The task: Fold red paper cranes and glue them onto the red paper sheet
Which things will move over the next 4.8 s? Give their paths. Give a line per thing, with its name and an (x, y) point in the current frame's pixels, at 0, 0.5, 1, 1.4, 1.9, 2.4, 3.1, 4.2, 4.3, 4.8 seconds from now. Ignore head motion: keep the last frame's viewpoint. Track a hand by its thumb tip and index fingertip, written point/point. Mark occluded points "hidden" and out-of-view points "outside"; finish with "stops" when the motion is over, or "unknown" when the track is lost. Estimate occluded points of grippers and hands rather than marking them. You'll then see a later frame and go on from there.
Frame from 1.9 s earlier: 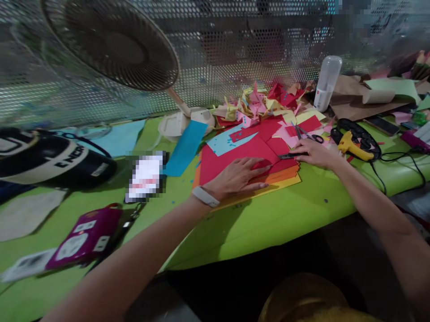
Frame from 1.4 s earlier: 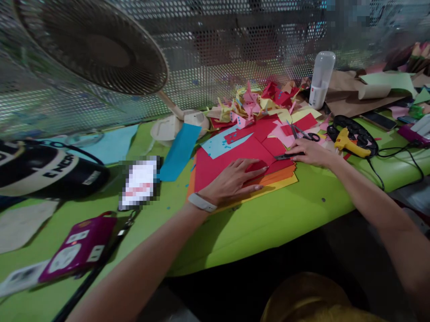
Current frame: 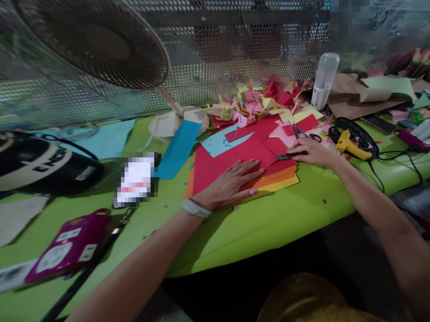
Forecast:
left hand: (257, 193)/(265, 171) (258, 192)/(266, 171) (259, 192)/(266, 170) (259, 191)/(265, 170) (259, 192)/(265, 170) (263, 188)/(267, 166) (265, 188)/(271, 165) stops

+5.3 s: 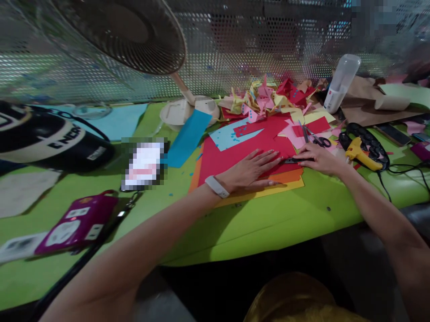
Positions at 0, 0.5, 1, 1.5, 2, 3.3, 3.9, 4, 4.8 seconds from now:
utility knife: (298, 160) (298, 160) (298, 161) (298, 160) (301, 158) (298, 159) (293, 161) (291, 161) (283, 166)
left hand: (276, 185)/(283, 160) (256, 200)/(266, 171) (273, 188)/(277, 167) (256, 202)/(265, 176) (224, 222)/(239, 190) (255, 176)/(260, 157) stops
right hand: (299, 163)/(290, 160) (299, 163)/(291, 159) (299, 164)/(291, 160) (299, 163)/(291, 160) (300, 162)/(293, 158) (300, 161)/(292, 157) (294, 163)/(285, 160) (292, 164)/(283, 161) (283, 168)/(276, 164)

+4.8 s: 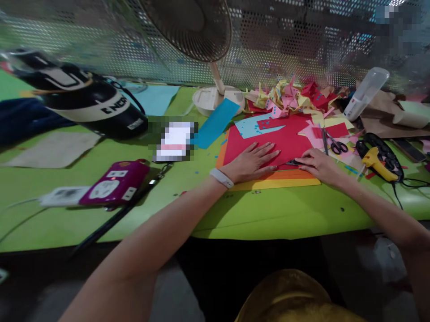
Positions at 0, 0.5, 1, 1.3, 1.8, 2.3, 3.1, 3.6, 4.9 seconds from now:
red paper sheet: (267, 146) (267, 146) (267, 146) (267, 146) (267, 146) (267, 146) (267, 146) (267, 146) (270, 154)
utility knife: (299, 164) (293, 166) (290, 167) (287, 167) (283, 168) (280, 172) (266, 182) (323, 139) (333, 150)
right hand: (300, 166)/(293, 161) (296, 169)/(289, 164) (297, 170)/(289, 165) (291, 169)/(284, 165) (290, 171)/(282, 167) (286, 172)/(278, 169) (277, 182)/(268, 178) (320, 141)/(316, 136) (296, 146)/(291, 143)

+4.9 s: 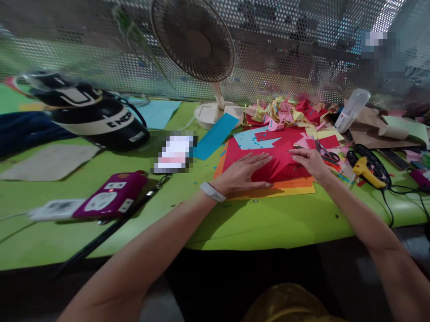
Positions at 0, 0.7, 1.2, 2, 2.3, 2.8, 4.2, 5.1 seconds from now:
red paper sheet: (267, 165) (270, 163) (260, 153) (261, 148) (260, 148) (260, 147) (250, 142) (251, 144)
left hand: (269, 183)/(273, 157) (272, 176)/(272, 170) (247, 147)/(255, 148) (254, 156)/(260, 154) (264, 160)/(260, 153) (265, 162)/(259, 155) (256, 152)/(248, 150) (252, 154)/(247, 151)
right hand: (291, 157)/(286, 154) (293, 153)/(293, 156) (282, 172)/(282, 174) (288, 156)/(292, 158) (288, 156)/(290, 153) (287, 154)/(291, 164) (287, 155)/(288, 153) (287, 157)/(285, 157)

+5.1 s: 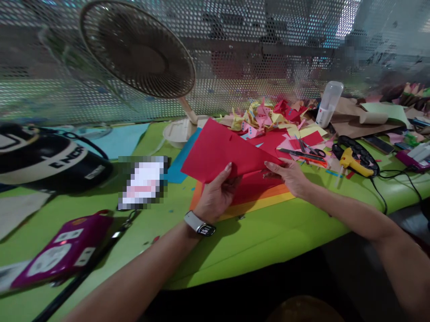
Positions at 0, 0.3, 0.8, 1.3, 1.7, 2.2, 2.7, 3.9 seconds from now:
red paper sheet: (226, 157) (226, 157) (227, 157) (226, 155) (225, 155) (226, 154) (225, 153) (237, 164)
right hand: (266, 163)/(266, 164) (266, 163)/(268, 163) (269, 158)/(269, 163) (270, 156)/(273, 161) (271, 155)/(275, 160) (274, 153)/(274, 155) (276, 153)/(276, 155) (272, 166)/(277, 171)

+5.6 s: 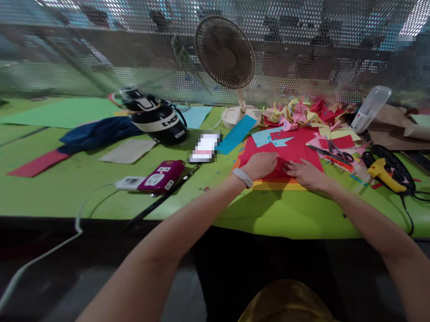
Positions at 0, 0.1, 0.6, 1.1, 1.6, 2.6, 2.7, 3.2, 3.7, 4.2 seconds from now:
red paper sheet: (277, 164) (279, 164) (275, 165) (276, 165) (276, 165) (276, 165) (276, 165) (273, 163) (268, 158) (277, 158)
right hand: (295, 177)/(281, 176) (295, 177)/(282, 177) (297, 175)/(282, 172) (304, 186)/(296, 173) (252, 190)/(259, 167) (292, 189)/(294, 175) (291, 169)/(294, 163) (277, 164)/(284, 153) (277, 155)/(280, 151) (292, 131)/(284, 115)

